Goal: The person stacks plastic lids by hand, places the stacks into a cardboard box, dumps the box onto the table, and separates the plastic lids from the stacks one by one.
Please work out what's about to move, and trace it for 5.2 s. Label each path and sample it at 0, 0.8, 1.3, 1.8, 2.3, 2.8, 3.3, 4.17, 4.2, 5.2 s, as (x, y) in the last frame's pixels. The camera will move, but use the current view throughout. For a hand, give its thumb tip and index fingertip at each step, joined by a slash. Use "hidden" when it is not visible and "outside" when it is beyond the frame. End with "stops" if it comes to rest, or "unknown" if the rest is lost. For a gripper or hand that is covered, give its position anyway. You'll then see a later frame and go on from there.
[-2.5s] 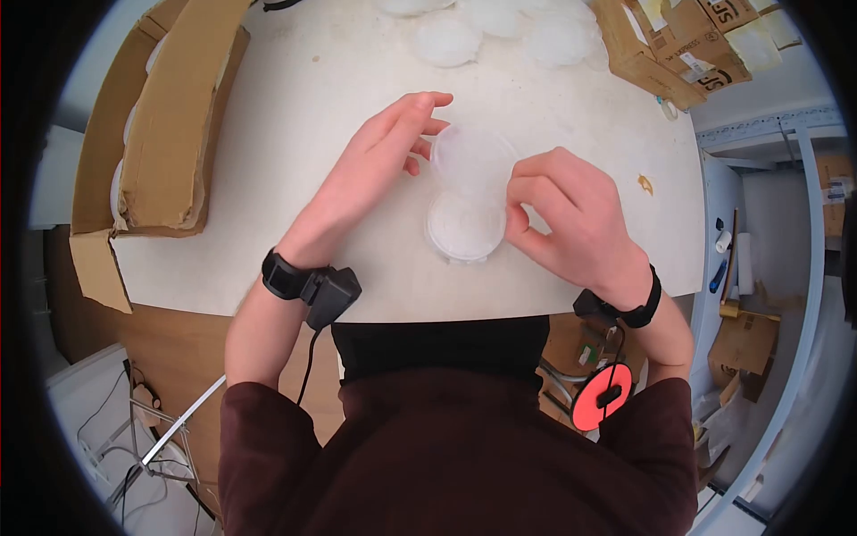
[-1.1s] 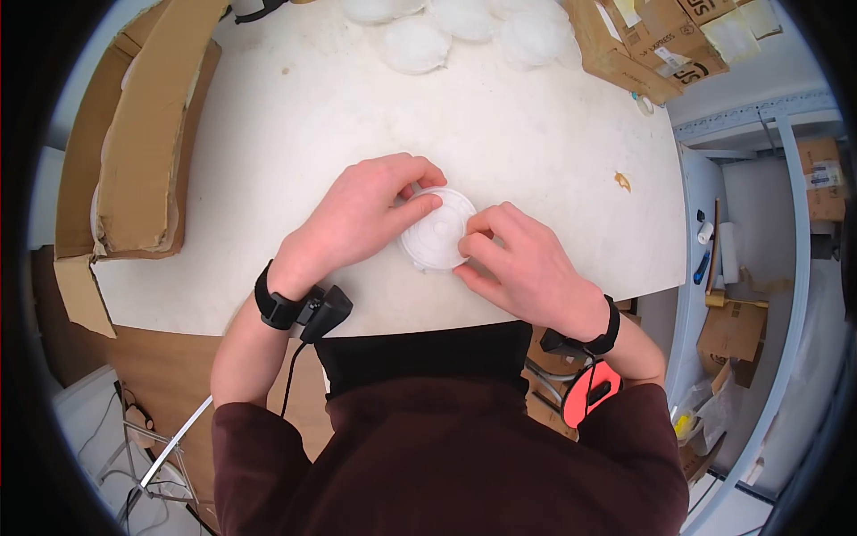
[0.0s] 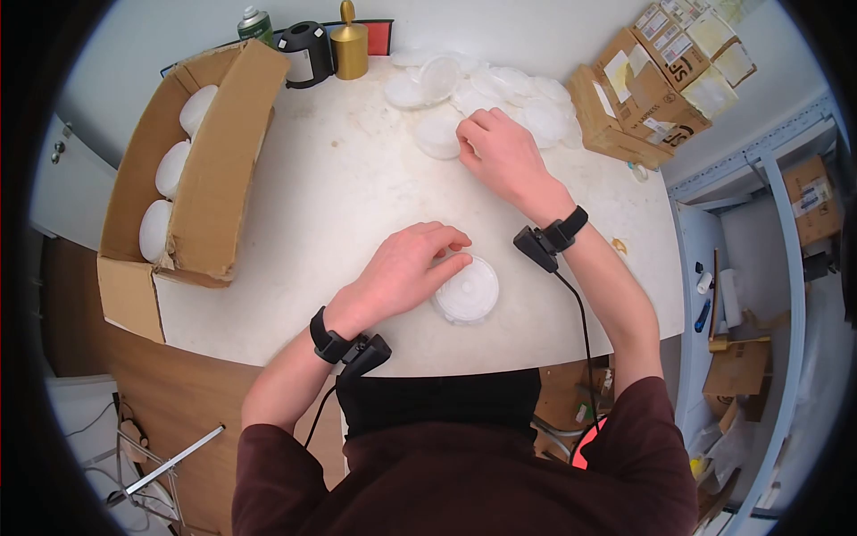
translucent plastic lid: (478, 107) (487, 276) (474, 284) (468, 287) (473, 287) (474, 290) (474, 290) (474, 290) (474, 290) hidden
translucent plastic lid: hidden hidden hidden hidden hidden (495, 114) (485, 102) (509, 241) (504, 250) (478, 287)
left hand: (460, 262)/(462, 248) (459, 249)/(462, 242) (459, 253)/(458, 245) (452, 256)/(453, 249) (455, 256)/(466, 252) (454, 265)/(479, 256) (458, 268)/(481, 261) (456, 230)/(464, 219) (456, 227)/(463, 215) (467, 254)/(466, 242)
right hand: (471, 145)/(471, 142) (514, 295)/(509, 263) (495, 316)/(494, 278) (490, 327)/(485, 299) (484, 312)/(494, 285) (502, 289)/(508, 255) (491, 131)/(492, 121) (542, 243)/(538, 222) (539, 252)/(533, 231) (502, 305)/(507, 277)

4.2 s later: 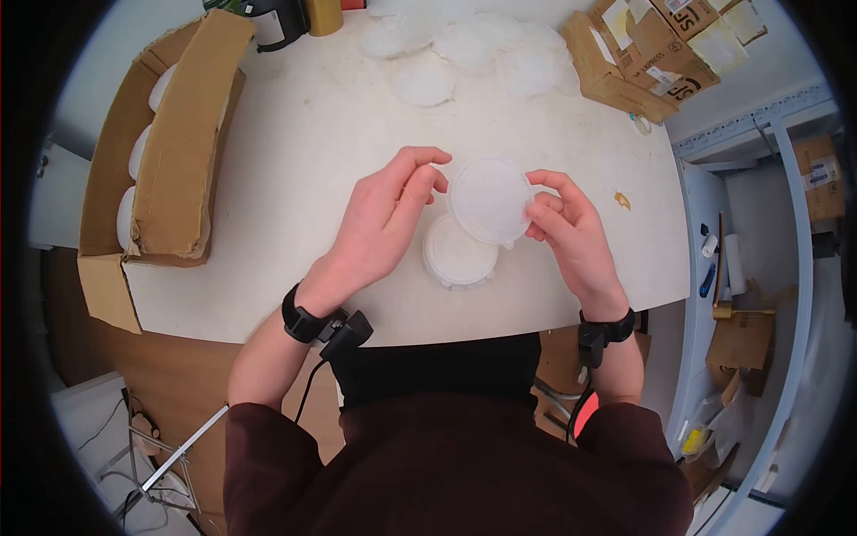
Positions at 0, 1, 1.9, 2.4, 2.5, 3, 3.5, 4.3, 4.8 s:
translucent plastic lid: (490, 201) (470, 244) (462, 250) stops
translucent plastic lid: (423, 82) (423, 82) (423, 82) (423, 82) (423, 82) (426, 81) (422, 79) (423, 71) (439, 93)
left hand: (435, 176)/(443, 164) (451, 208)/(450, 195) (454, 216)/(458, 210) (452, 217)/(458, 213) (452, 218)/(457, 211) (453, 219)/(458, 212) (454, 219)/(457, 213) (453, 218)/(457, 213) (441, 192)/(437, 164)
right hand: (533, 204)/(526, 180) (493, 264)/(499, 233) (495, 203)/(496, 176) (460, 97)/(456, 90) (462, 98)/(459, 92) (465, 98)/(458, 88) (464, 93)/(458, 86) (460, 84)/(461, 82) (476, 104)/(480, 100)

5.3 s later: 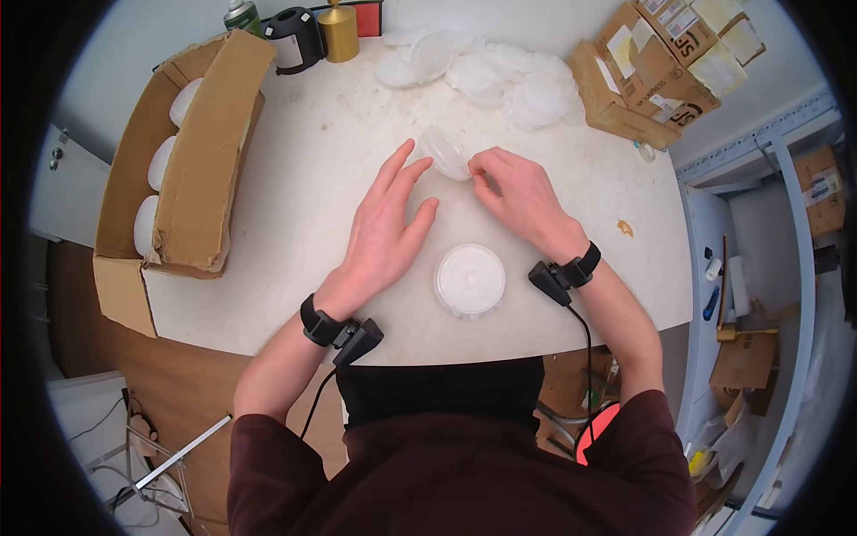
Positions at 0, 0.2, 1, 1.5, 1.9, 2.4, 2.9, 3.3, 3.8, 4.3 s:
translucent plastic lid: (446, 153) (444, 158) (436, 164) (476, 143) (483, 264) (477, 277) (473, 278) (473, 278) stops
left hand: (429, 204)/(425, 160) (423, 202)/(419, 176) (426, 211)/(429, 182) (422, 212)/(431, 187) (463, 232)/(468, 211) (468, 253)/(454, 243) (460, 250)/(447, 242) (469, 258)/(465, 241) (457, 247)/(461, 239) (456, 239)/(460, 229)
right hand: (482, 178)/(481, 173) (482, 178)/(482, 174) (458, 192)/(466, 177) (500, 160)/(502, 155) (510, 271)/(508, 234) (504, 279)/(505, 252) (501, 269)/(502, 253) (497, 269)/(500, 255) (499, 277)/(501, 258) (478, 299)/(488, 261)

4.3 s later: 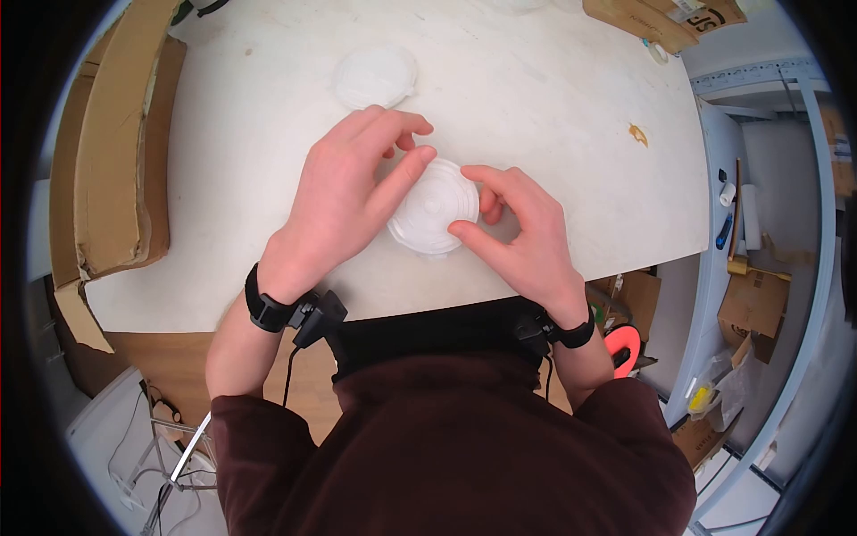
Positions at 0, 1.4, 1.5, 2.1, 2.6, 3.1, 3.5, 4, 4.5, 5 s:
translucent plastic lid: (374, 78) (432, 102) (436, 108) (424, 113) (413, 103) (429, 113) (422, 142) (432, 192) (435, 197) (432, 202)
translucent plastic lid: hidden hidden hidden hidden (363, 101) (346, 96) stops
left hand: (414, 152)/(418, 138) (382, 114)/(385, 123) (386, 121)/(390, 128) (389, 115)/(404, 113) (325, 71)/(341, 78) (302, 64)/(292, 35) (378, 121)/(377, 96) (402, 169)/(397, 161) (406, 181)/(403, 163) (361, 133)/(337, 68)
right hand: (454, 228)/(463, 177) (475, 92)/(477, 64) (477, 97)/(480, 72) (458, 128)/(463, 115) (466, 130)/(476, 122) (480, 103)/(473, 75) (464, 136)/(450, 92) (461, 195)/(442, 159) (459, 208)/(443, 162) (451, 175)/(439, 145)

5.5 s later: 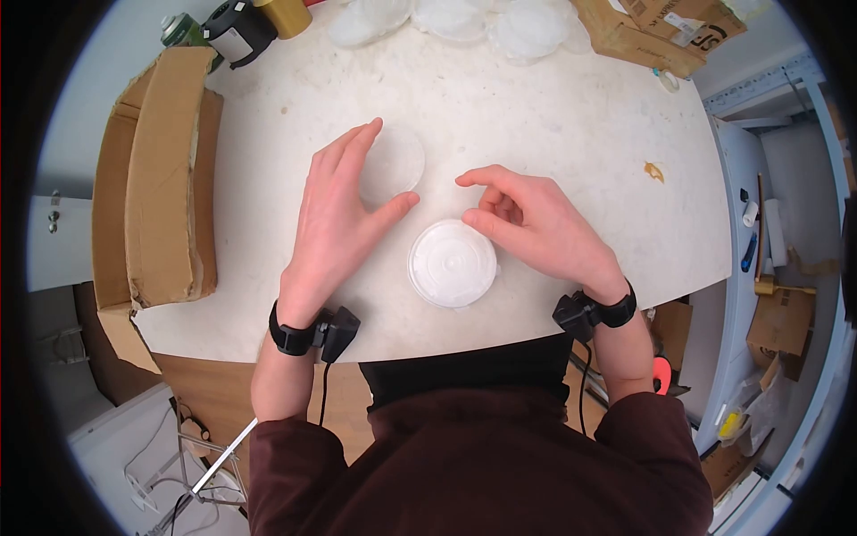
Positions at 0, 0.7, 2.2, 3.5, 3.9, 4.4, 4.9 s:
translucent plastic lid: (390, 165) (456, 227) (455, 266) stops
translucent plastic lid: (386, 9) (386, 9) (386, 9) (386, 9) (384, 1) (446, 43) (504, 225)
left hand: (405, 200)/(374, 124) (416, 189)/(427, 157) (415, 273)/(441, 212) (429, 302)/(442, 231) (424, 313)/(447, 234) (430, 303)/(450, 234) (445, 259)/(451, 203)
right hand: (474, 220)/(461, 191) (472, 208)/(456, 187) (462, 230)/(454, 203) (407, 49)/(410, 1) outside (459, 18)/(451, 25) (500, 197)/(491, 175)

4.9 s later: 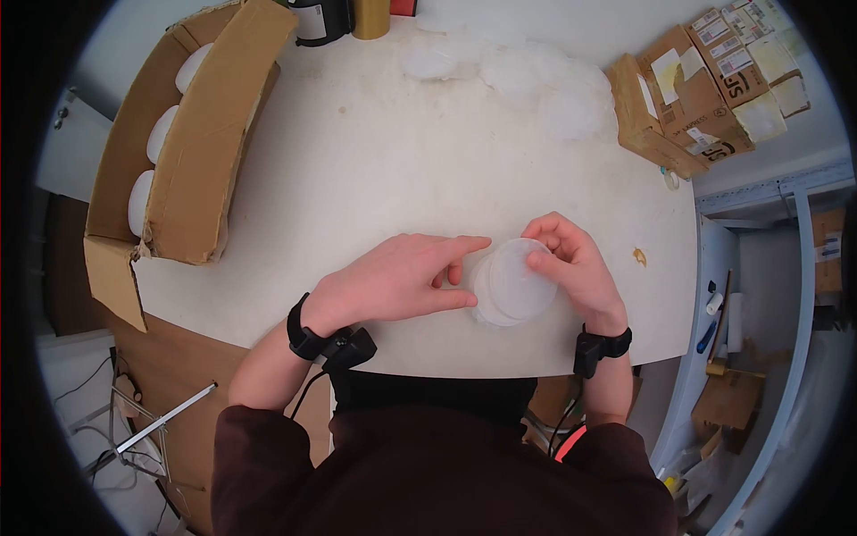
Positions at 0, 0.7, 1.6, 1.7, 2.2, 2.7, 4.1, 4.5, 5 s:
translucent plastic lid: (521, 277) (518, 282) (516, 286) (516, 286) (520, 285) (507, 288) (498, 265) (498, 265) hidden
translucent plastic lid: hidden hidden hidden hidden hidden hidden (554, 263) (523, 275) (495, 272)
left hand: (473, 295)/(482, 248) (476, 270)/(493, 238) (479, 265)/(484, 245) (480, 263)/(484, 246) (482, 285)/(494, 255) (484, 325)/(514, 253) (488, 311)/(504, 236) (480, 307)/(507, 229) (474, 241)/(470, 229)
right hand: (528, 255)/(523, 234) (528, 264)/(546, 265) (529, 265)/(524, 257) (527, 271)/(528, 263) (531, 269)/(538, 266) (517, 270)/(520, 261) (554, 219)/(551, 218) (533, 243)/(526, 232) (525, 253)/(524, 241)

